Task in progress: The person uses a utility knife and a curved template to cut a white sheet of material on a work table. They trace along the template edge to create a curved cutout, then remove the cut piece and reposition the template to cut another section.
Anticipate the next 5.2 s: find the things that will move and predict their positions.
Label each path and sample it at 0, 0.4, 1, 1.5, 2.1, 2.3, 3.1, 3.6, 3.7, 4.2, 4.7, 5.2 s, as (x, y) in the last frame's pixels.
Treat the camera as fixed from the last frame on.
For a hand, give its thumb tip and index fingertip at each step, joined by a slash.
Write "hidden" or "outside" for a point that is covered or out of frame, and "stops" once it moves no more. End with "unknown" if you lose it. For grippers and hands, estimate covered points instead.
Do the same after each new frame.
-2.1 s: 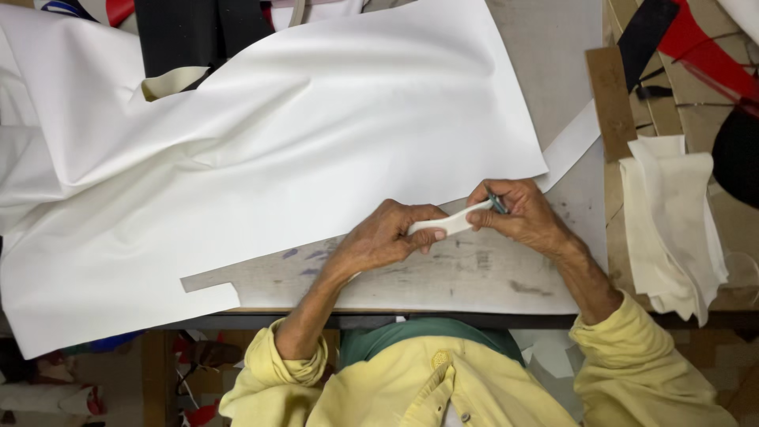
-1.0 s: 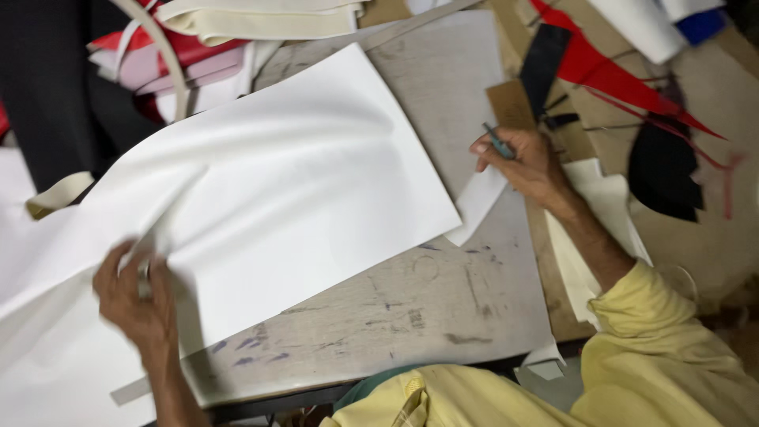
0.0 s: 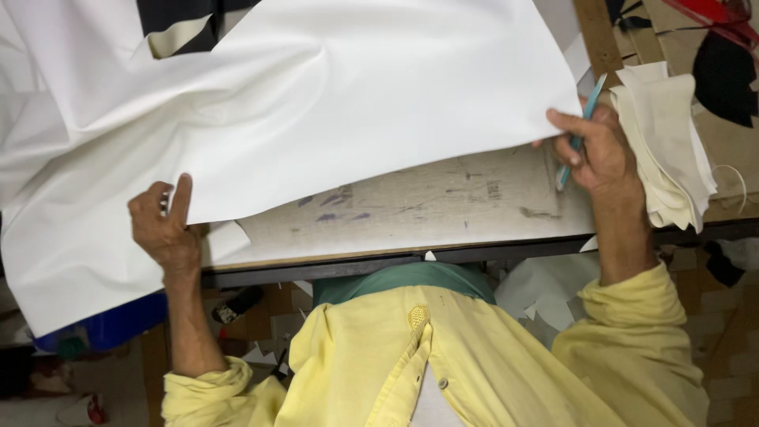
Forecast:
large white sheet: (273, 119) (256, 159) (267, 168) (266, 159) (260, 159) stops
teal utility knife: (580, 133) (517, 188) (479, 80) (487, 48) (549, 31) (581, 35) (594, 87) stops
curved beige template: hidden hidden hidden (263, 19) (360, 30) (396, 34) (434, 171) (435, 175) (435, 175) (445, 179) (448, 176) (463, 186)
left hand: (178, 187)/(189, 174) (176, 258)/(186, 240) (274, 104)/(215, 79) (266, 90)/(220, 74) outside (342, 74)/(355, 58) (329, 201)/(317, 177) (339, 201)/(321, 177) (338, 200)/(320, 175) (343, 206)/(334, 185) (344, 212)/(352, 198) (353, 221)/(362, 206)
right hand: (550, 115)/(543, 113) (494, 194)/(499, 188) (458, 51)/(473, 59) (469, 60)/(489, 74) (537, 80)/(549, 55) (547, 111)/(569, 84) (496, 177)/(510, 180) (479, 150)/(495, 127) (472, 138)/(491, 114) (478, 144)/(496, 115) (454, 146)/(487, 114) (474, 160)/(490, 153)

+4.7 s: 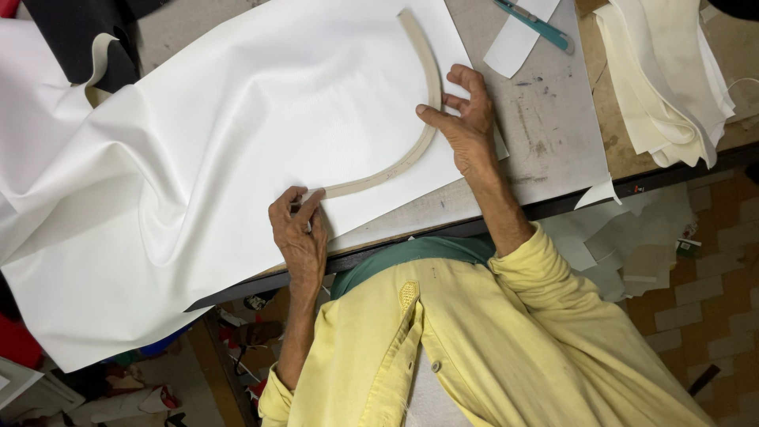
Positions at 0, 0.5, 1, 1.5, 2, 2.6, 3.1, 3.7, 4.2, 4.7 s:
curved beige template: (421, 147) (439, 155) (457, 163) (457, 166) (456, 165) (457, 162) (456, 166) (459, 166) (461, 167) (467, 151)
left hand: (318, 208)/(321, 192) (327, 216)/(333, 200) (349, 226)/(358, 211) (347, 227)/(360, 212) (402, 206)/(403, 188) (419, 201)/(419, 173) (422, 202)/(422, 176) (426, 202)/(427, 177) (427, 202)/(428, 178) (370, 185)/(371, 181)
right hand: (420, 112)/(452, 67) (445, 124)/(462, 112) (470, 127)/(481, 117) (476, 124)/(484, 116) (469, 129)/(480, 119) (479, 129)/(484, 121) (463, 126)/(480, 112) (467, 130)/(483, 121) (472, 131)/(485, 123) (500, 145)/(508, 136)

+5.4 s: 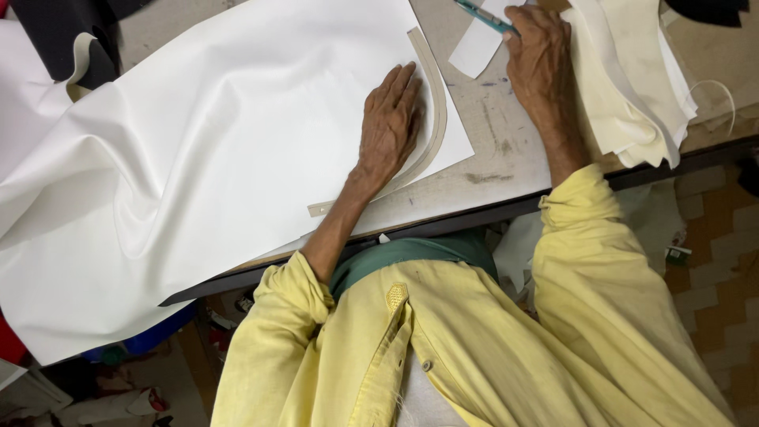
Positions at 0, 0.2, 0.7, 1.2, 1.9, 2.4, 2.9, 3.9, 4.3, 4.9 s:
teal utility knife: (490, 19) (484, 13) outside outside (450, 3) (462, 43) (437, 48) (453, 103) (451, 95) (455, 119)
left hand: (416, 110)/(417, 80) (428, 91)/(421, 67) (428, 94)/(419, 68) (435, 101)/(420, 64) (437, 104)/(419, 62) (441, 106)/(421, 61) (442, 112)/(422, 62) (437, 150)/(432, 97) (436, 154)/(439, 107) (436, 155)/(440, 111)
right hand: (511, 37)/(511, 14) (489, 27)/(495, 7) outside (433, 18)/(412, 28) (436, 35)/(420, 40) (454, 42)/(450, 28) (437, 62)/(435, 52) (447, 101)/(449, 89) (448, 100)/(451, 86) (453, 119)/(453, 105)

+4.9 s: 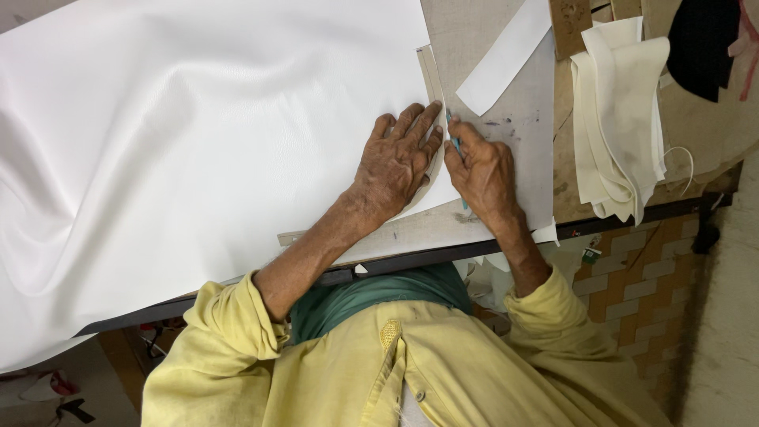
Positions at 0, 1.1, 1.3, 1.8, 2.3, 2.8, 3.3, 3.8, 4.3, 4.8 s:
teal utility knife: (457, 154) (429, 222) (418, 233) (413, 245) (377, 256) (364, 300) (459, 211) (480, 237) (501, 262) (369, 274)
white triangular corner offcut: hidden hidden hidden (459, 189) (459, 189) (459, 189) (449, 183) (509, 280) hidden hidden
left hand: (424, 178)/(435, 132) (411, 195)/(433, 166) (411, 197)/(433, 167) (408, 205)/(422, 196) (399, 213)/(424, 195) (400, 205)/(424, 192) (402, 196)/(425, 186) (396, 188)/(413, 180) (354, 238)/(345, 217) (343, 211)/(351, 205)
right hand: (448, 145)/(451, 129) (427, 205)/(432, 193) (418, 215)/(423, 206) (415, 221)/(420, 215) (387, 235)/(397, 227) (370, 276)/(376, 263) (454, 218)/(465, 188) (514, 320)/(514, 298) (493, 269)/(495, 252) (370, 280)/(367, 254)

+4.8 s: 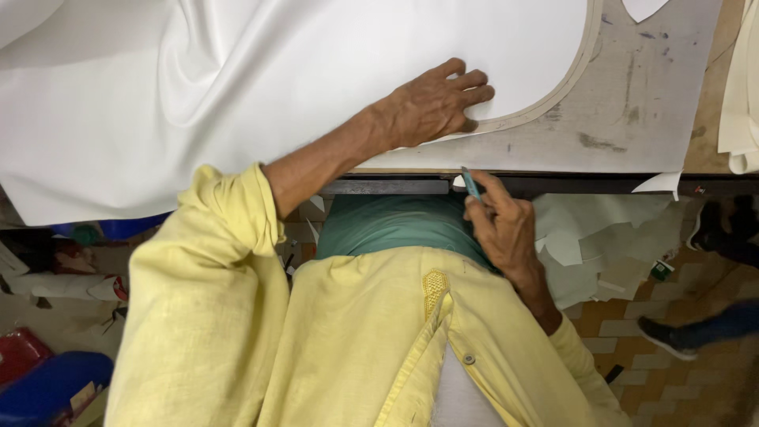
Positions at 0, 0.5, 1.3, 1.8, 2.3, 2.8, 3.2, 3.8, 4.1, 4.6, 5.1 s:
teal utility knife: (473, 190) (412, 157) (437, 175) (444, 150) (459, 152) (509, 151) (532, 187) (555, 272) (643, 142) (505, 120) (477, 121)
thin white sliver offcut: hidden hidden hidden hidden (416, 155) (416, 155) (471, 195) (549, 253) hidden hidden hidden
left hand: (455, 128)/(462, 125) (477, 135)/(471, 134) (462, 135)/(476, 145) (480, 134)/(521, 117) (455, 136)/(503, 113) (438, 128)/(490, 121) (431, 135)/(497, 120) (454, 135)/(502, 123) (444, 135)/(456, 124) (430, 117)/(445, 116) (435, 107)/(450, 115)
right hand: (473, 195)/(474, 170) (408, 155)/(416, 128) (448, 193)/(438, 164) (457, 158)/(418, 139) (462, 160)/(436, 144) (516, 156)/(488, 143) (523, 183)/(501, 163) (564, 276)/(557, 259) (626, 143)/(622, 129) (507, 122)/(478, 115) (497, 120)/(457, 117)

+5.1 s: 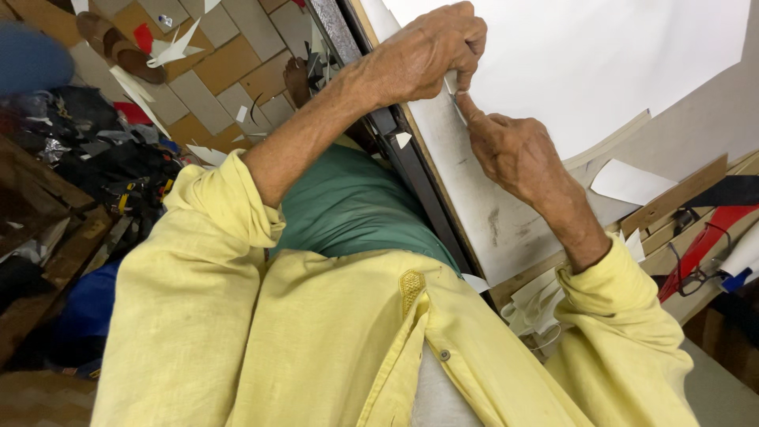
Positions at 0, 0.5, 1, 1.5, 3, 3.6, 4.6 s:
teal utility knife: (466, 119) (484, 160) (501, 199) (418, 146) (468, 165) (427, 212) (448, 91)
left hand: (455, 66)/(456, 87) (475, 65)/(444, 82) (475, 170)/(489, 153) (427, 125)/(431, 142) (466, 169)/(464, 163) (423, 219)/(422, 211) (467, 18)/(471, 57)
right hand: (474, 136)/(463, 95) (495, 178)/(484, 136) (511, 198)/(491, 198) (418, 183)/(410, 176) (479, 176)/(488, 168) (452, 221)/(440, 218) (420, 188)/(438, 177)

